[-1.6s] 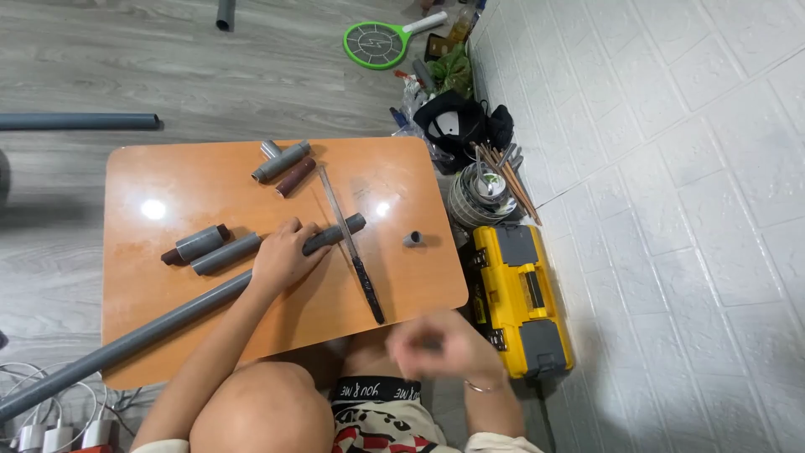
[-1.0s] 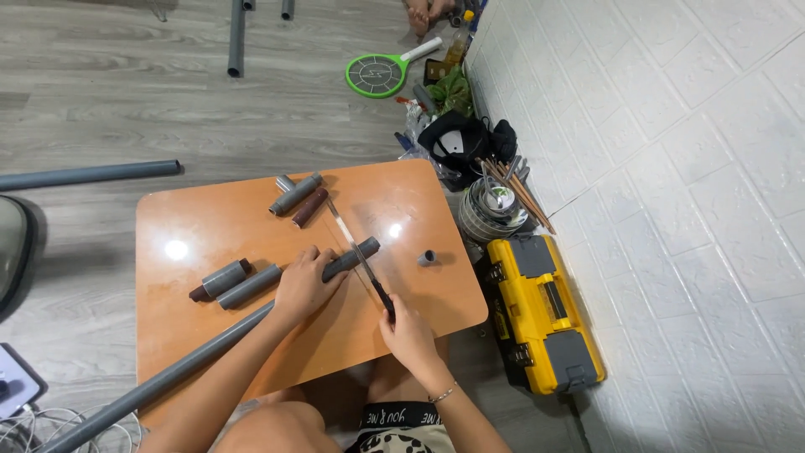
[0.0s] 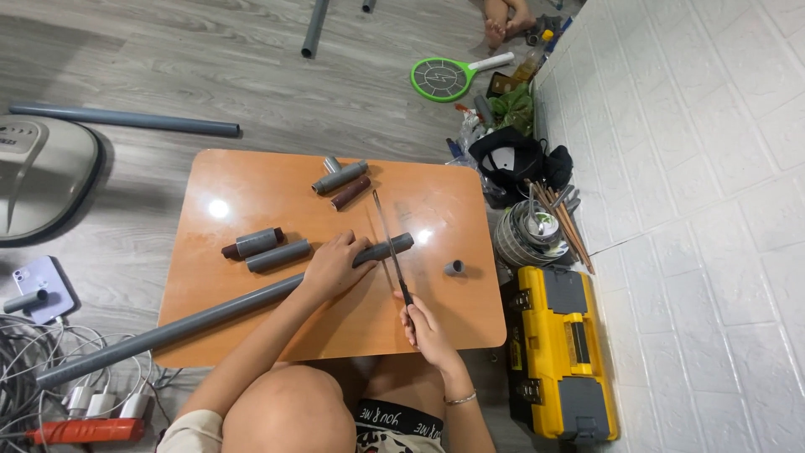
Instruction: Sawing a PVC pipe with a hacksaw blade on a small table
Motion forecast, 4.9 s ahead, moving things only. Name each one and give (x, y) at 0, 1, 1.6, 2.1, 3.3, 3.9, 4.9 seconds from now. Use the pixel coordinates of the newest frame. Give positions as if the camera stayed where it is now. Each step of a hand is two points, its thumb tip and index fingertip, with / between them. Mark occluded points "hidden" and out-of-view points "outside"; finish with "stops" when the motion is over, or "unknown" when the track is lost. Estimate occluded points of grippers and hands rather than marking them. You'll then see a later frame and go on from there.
hacksaw blade with black handle: (396, 267) (407, 274) (407, 273) (402, 269) (407, 280) (406, 277) (403, 267)
long gray PVC pipe: (233, 310) (230, 308) (230, 308) (229, 309) (258, 302) stops
left hand: (371, 263)/(365, 248) (373, 264)/(364, 247) (363, 241)/(360, 241) (365, 246)/(350, 256) (374, 265)/(354, 266) stops
right hand: (413, 307)/(396, 297) (424, 300)/(417, 312) (428, 299)/(418, 311) (418, 298)/(408, 304) (417, 317)/(419, 338) (421, 320)/(418, 341) (415, 309)/(411, 327)

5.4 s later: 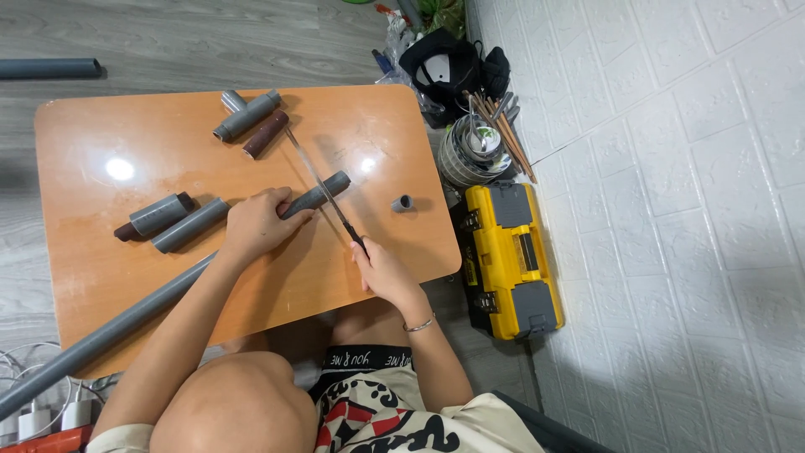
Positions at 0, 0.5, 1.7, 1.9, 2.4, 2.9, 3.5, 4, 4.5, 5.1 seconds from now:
hacksaw blade with black handle: (333, 204) (336, 204) (350, 246) (337, 231) (354, 229) (347, 231) (340, 216) (326, 199) (339, 220) (322, 198)
long gray PVC pipe: (174, 291) (174, 298) (189, 296) (186, 295) (192, 284) (191, 285) (187, 287) (178, 296) stops
left hand: (305, 215)/(277, 218) (308, 214)/(281, 218) (309, 218)/(297, 201) stops
right hand: (356, 246)/(355, 264) (368, 253)/(360, 256) (382, 313)/(393, 320) (378, 294)/(384, 286) (381, 290)/(382, 271) (376, 293)/(374, 282) (366, 257)/(374, 272) (342, 241)/(352, 252) (354, 261)/(363, 282) (339, 238)/(349, 251)

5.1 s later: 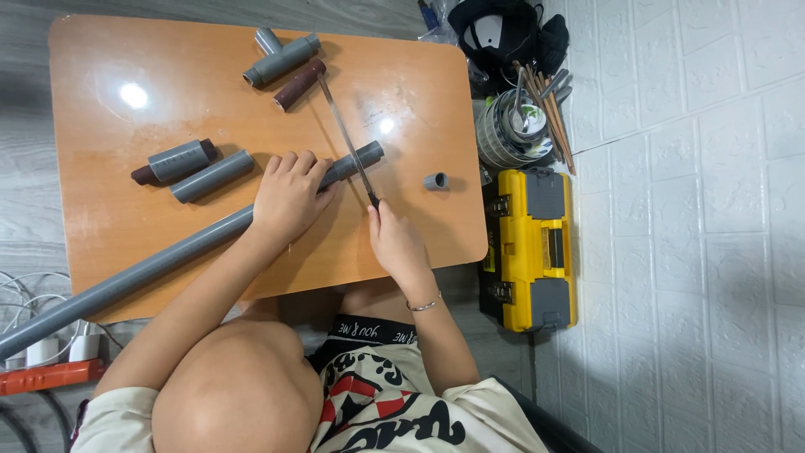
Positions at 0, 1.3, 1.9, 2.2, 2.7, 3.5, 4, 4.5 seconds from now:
hacksaw blade with black handle: (357, 164) (363, 173) (363, 175) (358, 184) (359, 184) (361, 176) (358, 170) (370, 205)
right hand: (370, 210)/(377, 225) (382, 224)/(378, 231) (398, 226)/(375, 210) (385, 233)/(378, 208) (380, 234)/(371, 230) (391, 227)/(377, 233) (378, 234)/(366, 236) (391, 272)/(398, 296)

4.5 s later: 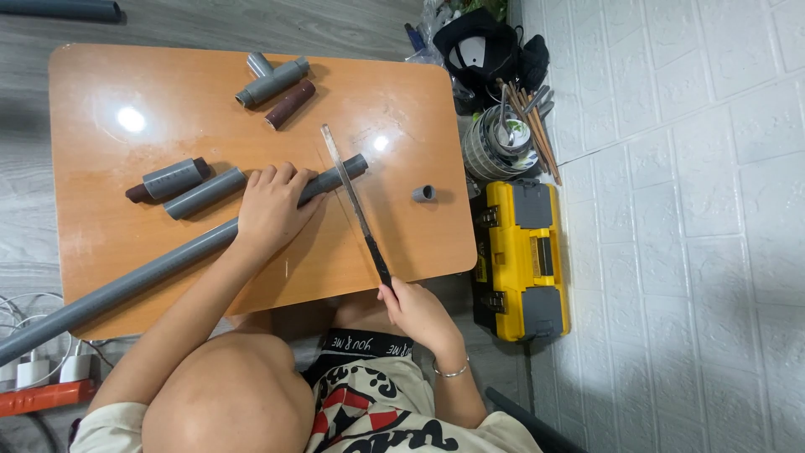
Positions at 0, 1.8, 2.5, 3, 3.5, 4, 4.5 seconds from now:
hacksaw blade with black handle: (360, 216) (352, 198) (352, 193) (350, 187) (351, 207) stops
long gray PVC pipe: (184, 255) (156, 270) (167, 262) (190, 250) (193, 247) (187, 252) (185, 257)

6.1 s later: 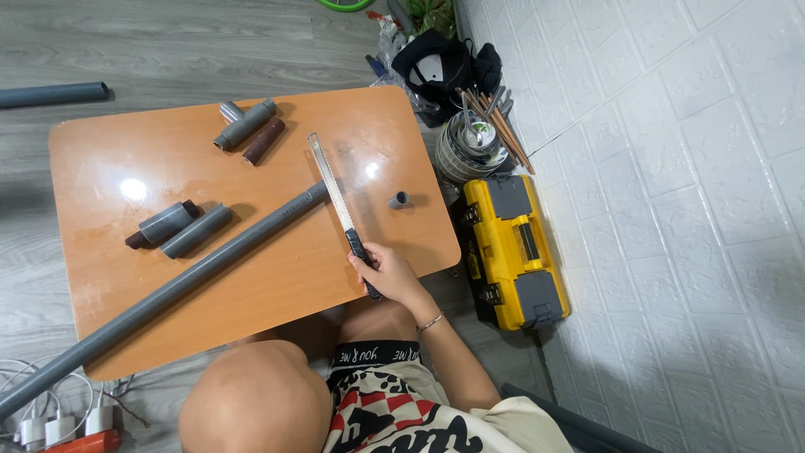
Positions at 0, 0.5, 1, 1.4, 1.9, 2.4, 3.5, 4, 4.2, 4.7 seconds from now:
hacksaw blade with black handle: (343, 216) (343, 216) (342, 215) (347, 213) (345, 213) (346, 213) (336, 209) (329, 200) (330, 197) (323, 191)
long gray PVC pipe: (171, 293) (171, 293) (171, 293) (171, 293) (171, 293) (171, 293) (187, 273) stops
right hand: (355, 259)/(352, 257) (355, 259)/(352, 257) (353, 258)/(350, 257) (356, 257)/(354, 255) (353, 258)/(350, 256) (353, 258)/(350, 255) (360, 249)/(352, 256) (354, 242)/(347, 249) (354, 233)/(346, 248) (342, 226)/(351, 240)

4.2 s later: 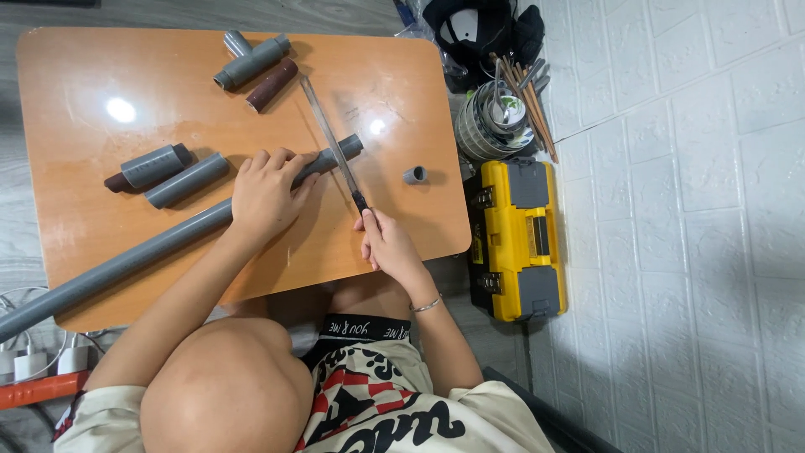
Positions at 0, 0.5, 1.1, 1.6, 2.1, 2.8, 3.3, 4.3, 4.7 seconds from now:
hacksaw blade with black handle: (345, 169) (338, 162) (355, 200) (345, 177) (356, 203) (337, 187) (338, 179) (364, 172) (338, 177)
left hand: (315, 178)/(308, 160) (312, 178)/(309, 154) (307, 174)/(300, 152) (312, 176)/(306, 152) (310, 175)/(306, 151) (301, 169)/(291, 154) (302, 171)/(287, 156) (309, 178)/(294, 161) (308, 176)/(294, 161)
right hand: (366, 214)/(355, 228) (354, 204)/(361, 219) (373, 239)/(381, 250) (362, 221)/(367, 240) (373, 241)/(377, 257) (363, 228)/(363, 251) (371, 220)/(364, 240) (377, 213)/(365, 226) (373, 218)/(363, 229)

